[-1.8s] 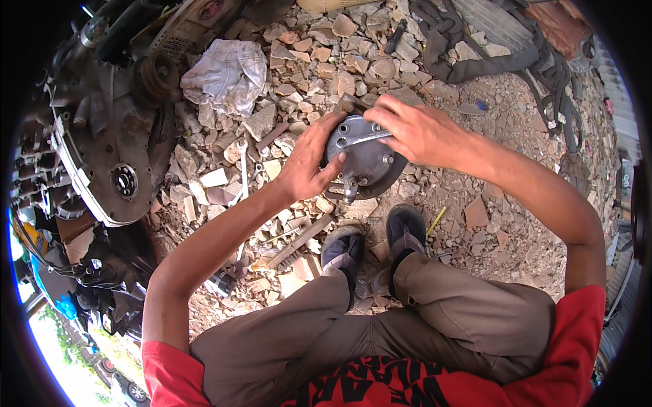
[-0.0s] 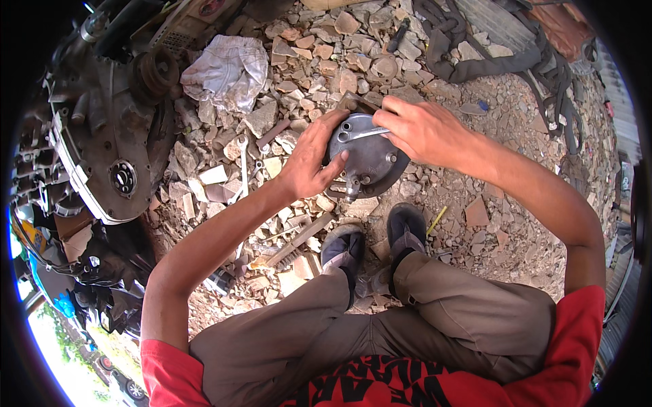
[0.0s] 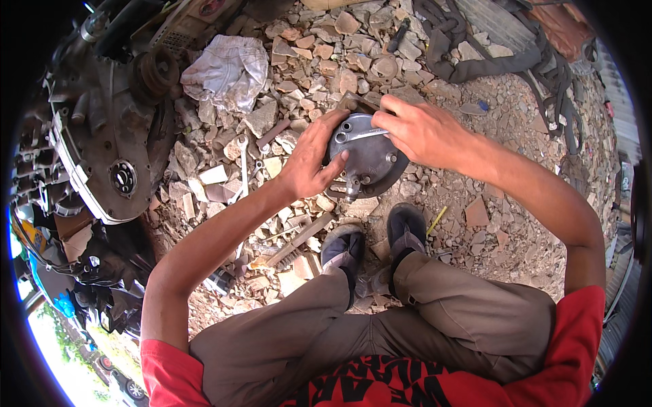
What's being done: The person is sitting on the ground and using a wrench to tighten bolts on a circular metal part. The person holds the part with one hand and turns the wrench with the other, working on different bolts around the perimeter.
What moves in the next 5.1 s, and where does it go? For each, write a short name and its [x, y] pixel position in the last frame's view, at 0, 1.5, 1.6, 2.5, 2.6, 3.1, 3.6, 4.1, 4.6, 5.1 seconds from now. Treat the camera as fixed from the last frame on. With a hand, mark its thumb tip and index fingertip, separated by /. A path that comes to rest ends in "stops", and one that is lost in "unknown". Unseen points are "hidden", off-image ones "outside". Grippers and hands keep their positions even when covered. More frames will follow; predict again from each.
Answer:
silver combination wrench: [377, 132] [384, 131] [382, 131] [383, 130] [384, 130] [379, 131] [385, 130] [390, 119] [393, 93] [376, 99]
long steel bolt: hidden [384, 125] [380, 125] [379, 124] [382, 124] [380, 124] [385, 120] [391, 116] [386, 115] [360, 118]
right hand: [390, 139]/[382, 120] [392, 136]/[386, 115] [390, 139]/[384, 117] [390, 136]/[385, 116] [391, 139]/[384, 119] [388, 138]/[380, 116] [395, 138]/[384, 120] [394, 127]/[390, 107] [395, 105]/[397, 105] [378, 116]/[382, 127]

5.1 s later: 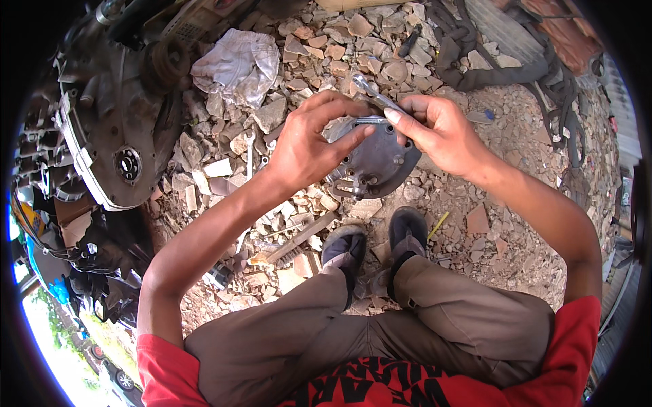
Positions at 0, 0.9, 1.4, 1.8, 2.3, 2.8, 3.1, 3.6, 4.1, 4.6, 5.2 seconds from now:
silver combination wrench: [387, 103] [377, 103] [410, 188] [395, 190] [404, 188] [410, 177] [406, 173] [408, 172] [408, 171] [411, 172] [421, 182]
long steel bolt: [371, 120] [290, 184] hidden hidden hidden hidden hidden hidden hidden hidden hidden
steel hex bolt: [399, 161] [399, 161] [399, 161] [400, 160] [401, 158] [402, 149] [400, 148] [402, 148] [401, 148] [402, 147] [400, 168]
left hand: [371, 136]/[369, 112] [284, 187]/[285, 180] [350, 149]/[352, 116] [399, 152]/[395, 112] [395, 142]/[390, 127] [383, 134]/[381, 124] [371, 198]/[364, 117] [362, 198]/[327, 135] [365, 198]/[328, 131] [357, 202]/[326, 135] [317, 181]/[330, 132]
right hand: [388, 119]/[391, 130] [383, 110]/[382, 113] [408, 194]/[406, 199] [390, 193]/[382, 200] [403, 182]/[403, 213] [406, 174]/[418, 203] [405, 167]/[413, 198] [406, 165]/[416, 198] [407, 165]/[416, 196] [406, 170]/[424, 202] [414, 182]/[446, 195]

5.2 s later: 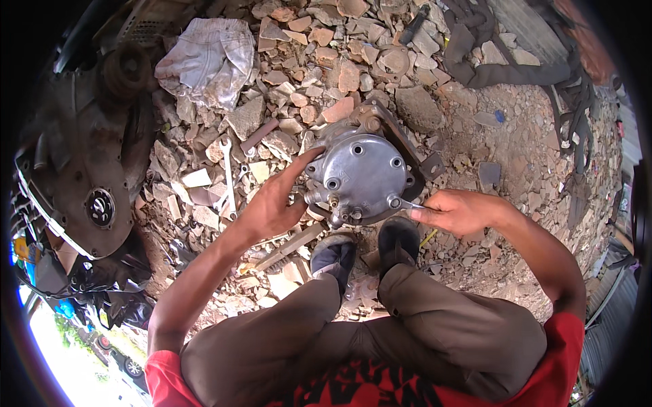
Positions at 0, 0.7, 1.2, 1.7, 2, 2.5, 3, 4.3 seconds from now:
silver combination wrench: [418, 208] [401, 235] [381, 235] [372, 231] [379, 227] [433, 178] [435, 196] [431, 182]
steel hex bolt: [394, 202] [391, 192] hidden hidden hidden [392, 186] [390, 189] [391, 176]
left hand: [301, 205]/[314, 146] [335, 211]/[353, 172] [356, 209]/[393, 186] [364, 209]/[395, 185] [362, 209]/[396, 184] [358, 211]/[390, 186] [365, 215]/[394, 182] [365, 214]/[395, 172]
right hand: [409, 211]/[443, 221] [403, 215]/[386, 236] [386, 220]/[362, 223] [382, 217]/[360, 221] [372, 238]/[362, 241] [469, 164]/[449, 169] [448, 197]/[435, 186] [455, 182]/[444, 185]

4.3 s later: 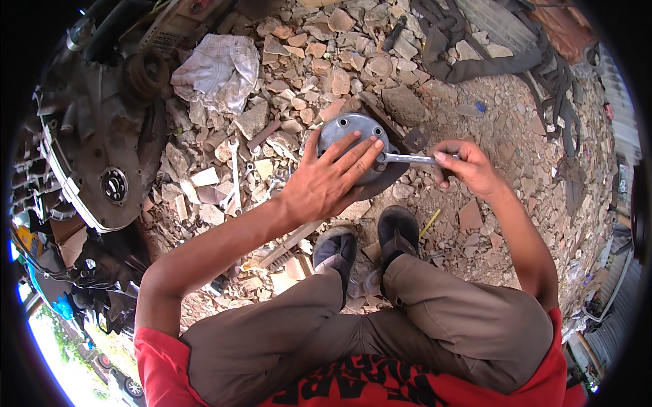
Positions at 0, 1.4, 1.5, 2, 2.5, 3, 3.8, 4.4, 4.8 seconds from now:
silver combination wrench: [418, 159] [377, 209] [384, 206] [425, 180] [388, 208] [421, 176] [375, 220] [379, 210] [371, 211]
left hand: [361, 193]/[383, 147] [357, 196]/[385, 165] [355, 196]/[384, 166] [355, 194]/[383, 164] [354, 196]/[384, 166] [356, 196]/[386, 167] [352, 197]/[383, 178] [354, 198]/[385, 173] [357, 197]/[383, 167]
right hand: [439, 155]/[430, 161] [372, 229]/[367, 234] [382, 228]/[378, 235] [446, 189]/[446, 193] [385, 237]/[382, 237] [437, 195]/[440, 198] [374, 254]/[373, 256] [378, 244]/[378, 243] [366, 233]/[358, 241]

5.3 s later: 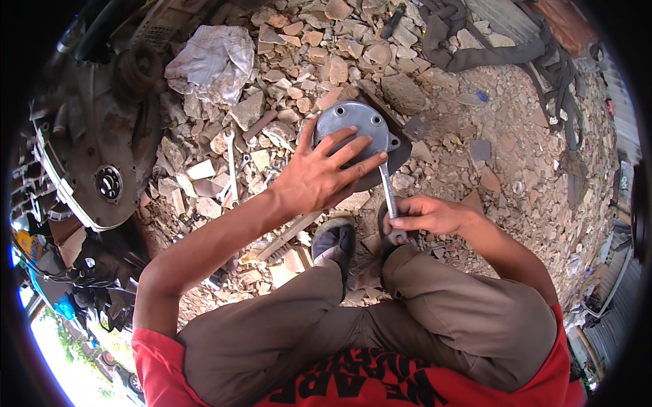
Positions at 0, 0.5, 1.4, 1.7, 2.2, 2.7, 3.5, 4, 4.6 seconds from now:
silver combination wrench: [390, 198] [430, 155] [408, 184] [427, 150] [377, 199] [419, 169] [377, 202] [370, 203] [428, 159]
right hand: [396, 220]/[388, 228] [463, 165]/[455, 174] [425, 196]/[418, 203] [457, 160]/[443, 163] [375, 241]/[361, 242] [431, 186]/[422, 190] [371, 236]/[366, 236] [363, 227]/[356, 230] [456, 165]/[453, 173]

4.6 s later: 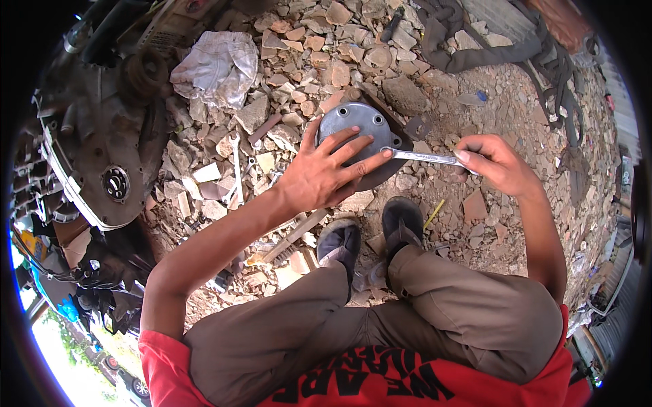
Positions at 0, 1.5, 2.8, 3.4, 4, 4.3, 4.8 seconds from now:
silver combination wrench: [430, 158] [414, 179] [383, 189] [377, 198] [428, 160] [405, 198] [374, 200]
right hand: [457, 162]/[454, 171] [426, 191]/[421, 193] [378, 205]/[367, 204] [372, 214]/[367, 220] [452, 165]/[445, 177] [412, 218]/[403, 218] [372, 218]/[360, 216]

